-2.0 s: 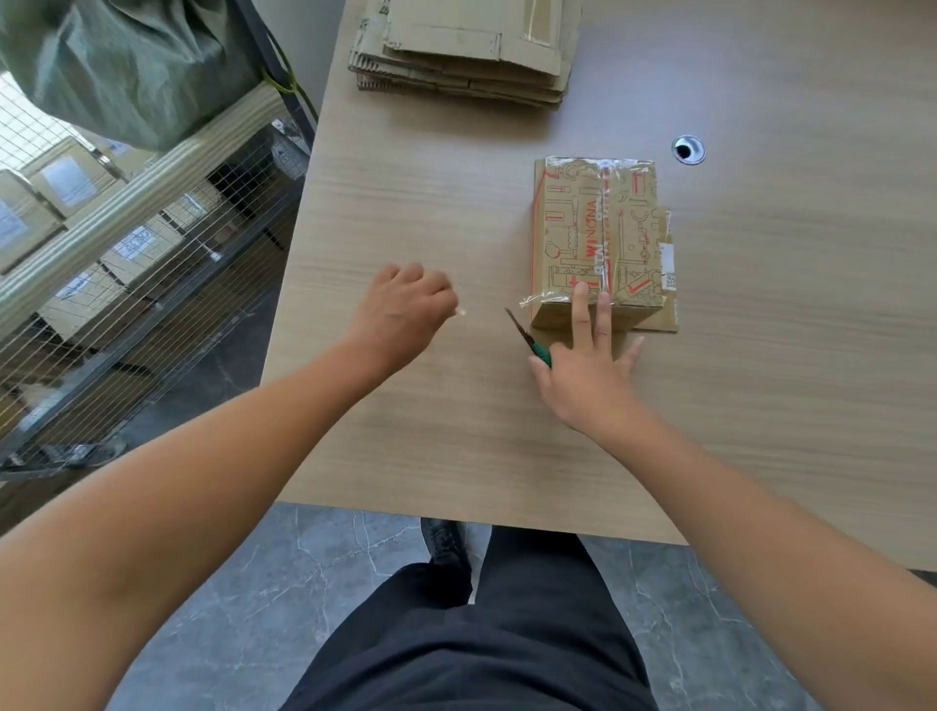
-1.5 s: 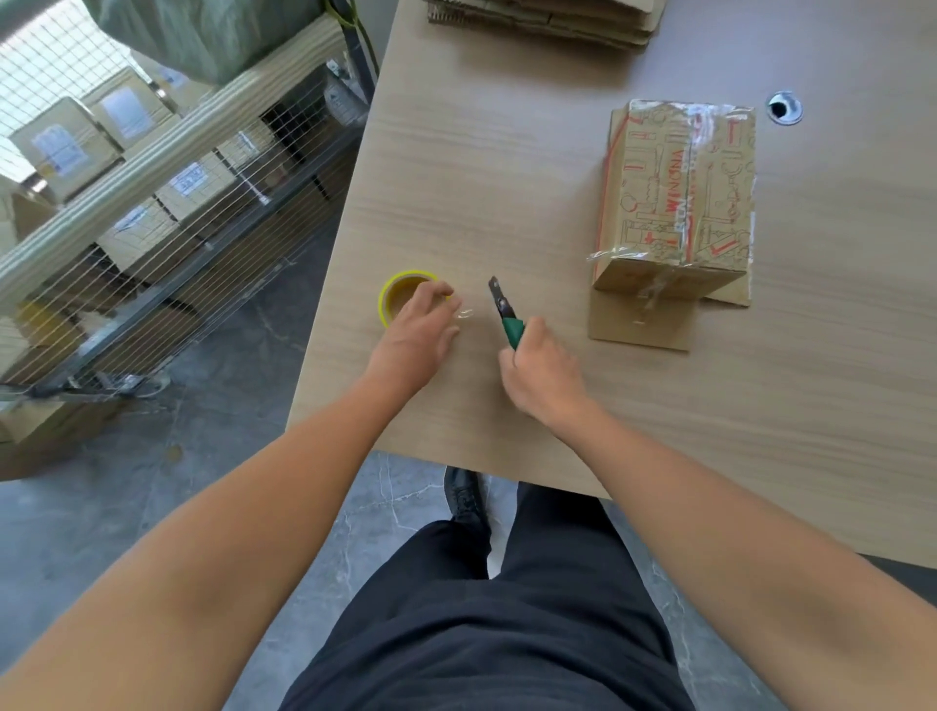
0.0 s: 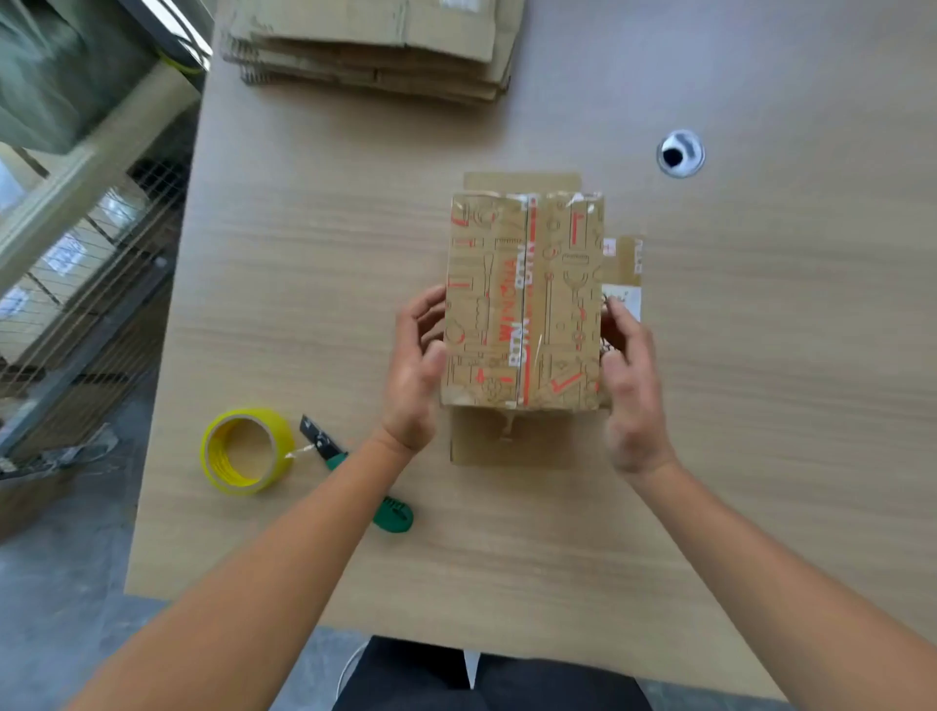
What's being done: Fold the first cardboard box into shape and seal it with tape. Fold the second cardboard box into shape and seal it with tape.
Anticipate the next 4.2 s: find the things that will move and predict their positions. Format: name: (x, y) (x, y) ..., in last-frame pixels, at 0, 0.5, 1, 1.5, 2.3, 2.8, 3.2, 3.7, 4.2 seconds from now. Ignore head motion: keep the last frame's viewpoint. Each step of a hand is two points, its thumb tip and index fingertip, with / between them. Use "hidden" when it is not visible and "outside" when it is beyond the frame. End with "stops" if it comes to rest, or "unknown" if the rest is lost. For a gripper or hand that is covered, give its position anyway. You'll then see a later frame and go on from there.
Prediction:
cardboard box with red print: (524, 301) (559, 214) (537, 447) (527, 459) (519, 451) (680, 362) outside outside outside
left hand: (452, 336)/(445, 294) (483, 60)/(471, 96) (433, 495)/(433, 414) (478, 637)/(438, 467) (479, 544)/(431, 457) (637, 430)/(599, 342) outside/(931, 140) outside outside/(930, 2)
right hand: (601, 344)/(606, 301) (719, 112)/(697, 145) (626, 535)/(663, 446) (604, 575)/(621, 528) (559, 597)/(629, 501) (830, 513)/(901, 453) outside outside outside

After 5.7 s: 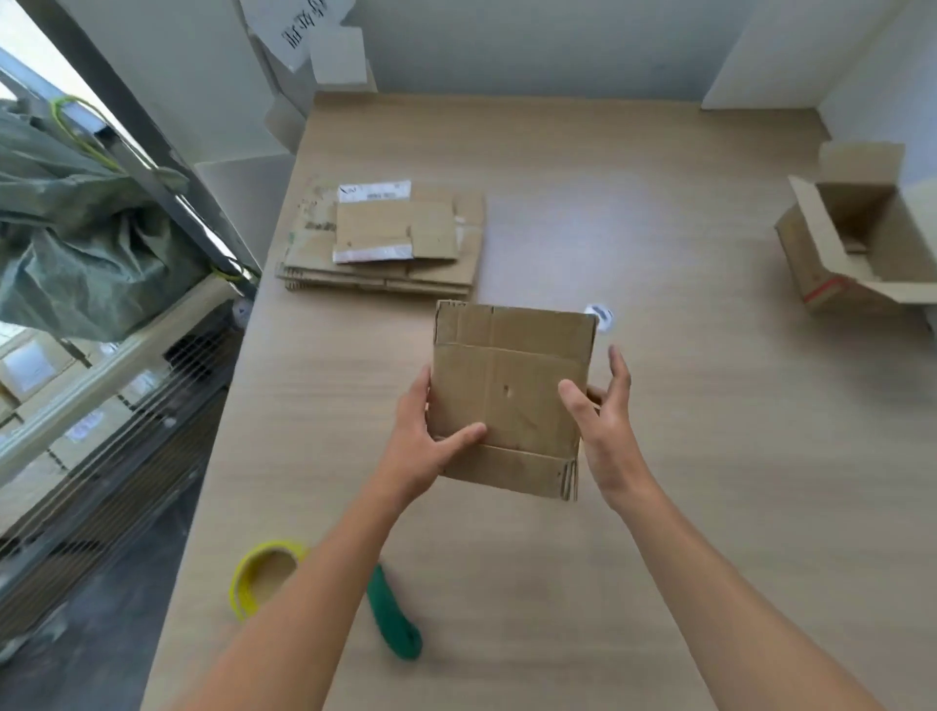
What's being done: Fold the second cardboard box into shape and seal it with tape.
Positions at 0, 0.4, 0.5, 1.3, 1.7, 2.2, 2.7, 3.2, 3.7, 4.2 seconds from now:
small plain cardboard box: (509, 396) (630, 558) (636, 573) (631, 631) (619, 617) (591, 617) (523, 610) (546, 614) (547, 625) (554, 629)
yellow tape roll: (269, 578) (269, 578) (269, 578) (269, 578) (269, 578) (269, 578) (333, 554) (491, 561) stops
left hand: (483, 426)/(444, 363) (560, 532)/(554, 520) (598, 592)/(556, 520) (581, 596)/(580, 572) (593, 605)/(552, 550) (544, 595)/(531, 557) (357, 597)/(348, 592) (510, 621)/(500, 607) (511, 614)/(499, 605) (517, 607)/(484, 603)
right hand: (562, 382)/(613, 338) (701, 602)/(734, 522) (723, 630)/(746, 548) (688, 646)/(712, 611) (687, 598)/(693, 553) (597, 628)/(599, 555) (524, 624)/(536, 546) (536, 616)/(542, 596) (538, 600)/(545, 604) (666, 628)/(682, 652)

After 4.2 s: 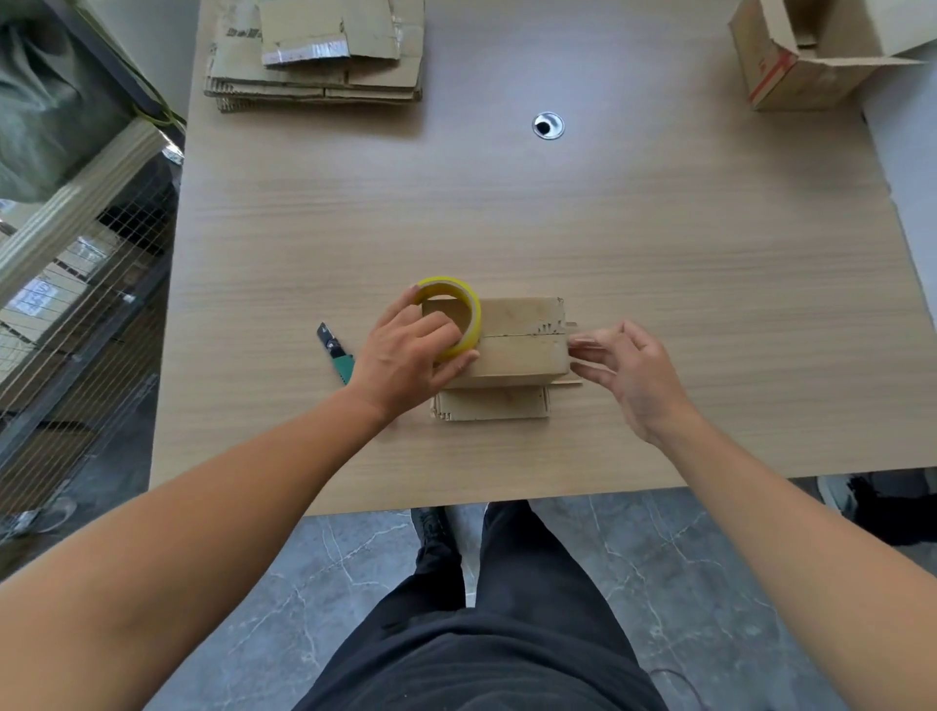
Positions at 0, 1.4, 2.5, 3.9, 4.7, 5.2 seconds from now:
small plain cardboard box: (501, 352) (485, 353) (503, 297) (490, 296) (477, 291) (477, 294)
yellow tape roll: (445, 315) (378, 315) (406, 278) (366, 332) (373, 313) (393, 285)
green utility knife: (338, 358) (338, 358) (338, 358) (433, 330) (421, 335) (465, 335)
left hand: (467, 336)/(439, 340) (410, 318)/(377, 316) (432, 281)/(446, 250) (392, 301)/(401, 303) (398, 314)/(390, 319) (416, 317)/(405, 273)
right hand: (594, 336)/(606, 347) (517, 314)/(540, 280) (422, 378)/(425, 336) (441, 328)/(441, 362) (427, 350)/(445, 379) (449, 356)/(474, 354)

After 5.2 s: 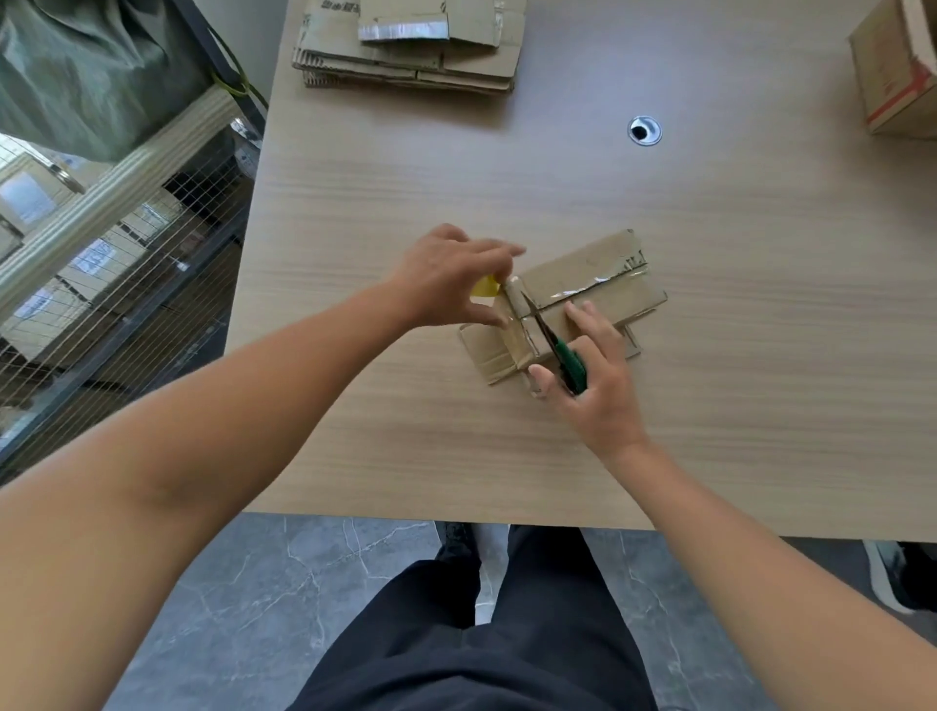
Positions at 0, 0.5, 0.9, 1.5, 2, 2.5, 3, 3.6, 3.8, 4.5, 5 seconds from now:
small plain cardboard box: (575, 305) (584, 285) (590, 288) (590, 288) (590, 288) (590, 288) (613, 284) (620, 276) (630, 274) (623, 274) (612, 270)
yellow tape roll: (485, 286) (506, 329) (499, 353) (540, 374) (534, 377) (496, 316) (521, 310) (543, 320) (558, 324) (523, 349) (520, 286)
green utility knife: (561, 349) (589, 316) (660, 298) (622, 315) (724, 316) (672, 323) (657, 327) (665, 310) (735, 293) (597, 375) (591, 370)
left hand: (505, 322)/(495, 274) (533, 344)/(515, 322) (512, 338)/(521, 341) (563, 366)/(567, 362) (546, 356)/(554, 349) (530, 313)/(515, 309) (562, 330)/(519, 311) (585, 332)/(531, 322) (596, 330)/(552, 322) (556, 337)/(548, 322) (547, 286)/(531, 287)
right hand: (535, 367)/(562, 369) (557, 345)/(592, 331) (598, 340)/(604, 344) (575, 362)/(590, 375) (647, 349)/(671, 349) (621, 342)/(638, 345) (621, 332)/(622, 326) (607, 339)/(622, 325) (704, 302)/(695, 327) (583, 366)/(588, 366) (584, 386)/(595, 402)

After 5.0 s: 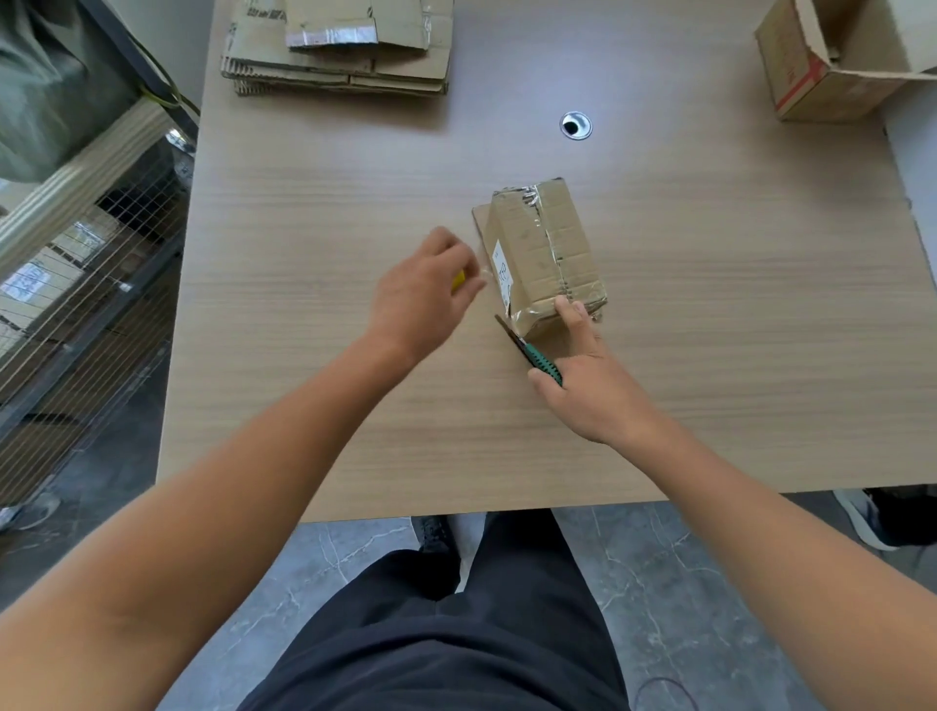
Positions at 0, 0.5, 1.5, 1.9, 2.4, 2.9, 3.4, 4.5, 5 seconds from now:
small plain cardboard box: (543, 257) (548, 251) (541, 235) (527, 218) (520, 265) (500, 264) (498, 253) (498, 253) (505, 238)
yellow tape roll: (458, 279) (510, 297) (453, 231) (432, 206) (432, 346) (427, 385) (461, 423) (417, 294) (457, 283)
green utility knife: (534, 355) (577, 333) (606, 298) (606, 255) (610, 222) (569, 272) (554, 332) (589, 275) (583, 279)
left hand: (483, 276)/(469, 278) (531, 312)/(509, 288) (498, 222)/(470, 222) (487, 211)/(463, 203) (485, 325)/(464, 325) (463, 357)/(462, 361) (470, 368)/(496, 376) (445, 298)/(433, 301) (494, 290)/(461, 296)
right hand: (530, 371)/(544, 386) (548, 325)/(567, 332) (573, 285)/(581, 298) (563, 268)/(575, 230) (568, 256)/(589, 260) (529, 309)/(535, 294) (491, 367)/(501, 376) (547, 298)/(552, 301) (542, 290)/(544, 288)

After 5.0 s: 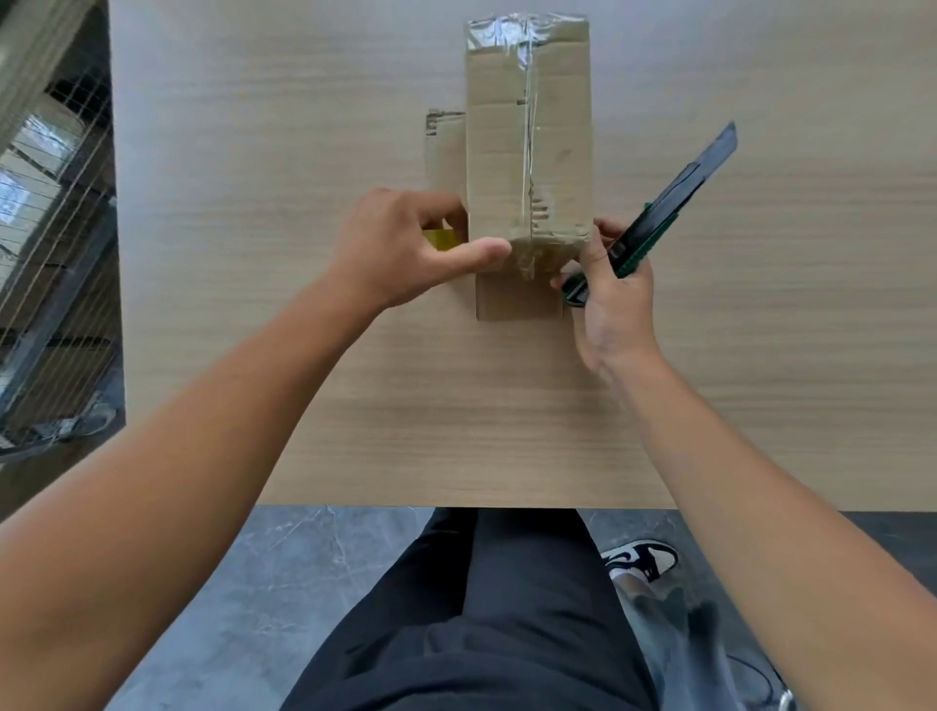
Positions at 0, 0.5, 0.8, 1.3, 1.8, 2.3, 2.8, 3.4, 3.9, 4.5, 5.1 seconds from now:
small plain cardboard box: (527, 154) (520, 141) (509, 132) (512, 134) (506, 120) (505, 126) (507, 130) (507, 130) (505, 116) (500, 100) (503, 75)
yellow tape roll: (439, 239) (447, 231) (442, 227) (447, 270) (412, 279) hidden hidden (224, 337) (226, 348) stops
green utility knife: (649, 220) (641, 195) (633, 185) (695, 138) (491, 243) (493, 284) (470, 306) (324, 298) (328, 283) stops
left hand: (505, 241)/(460, 246) (515, 235)/(486, 214) (508, 233)/(485, 208) (506, 207)/(473, 240) (411, 244)/(426, 242) (438, 236)/(435, 237) (311, 284)/(306, 295) (313, 371)/(283, 318) (463, 124)/(403, 99) (459, 80)/(440, 75) outside/(430, 26)
right hand: (583, 232)/(587, 228) (570, 222)/(586, 231) (579, 199)/(572, 214) (649, 168)/(675, 184) (482, 253)/(506, 262) (487, 288)/(519, 310) (473, 328)/(509, 332) (344, 340)/(367, 273) (558, 134)/(600, 80) (577, 86)/(553, 70) outside/(608, 18)

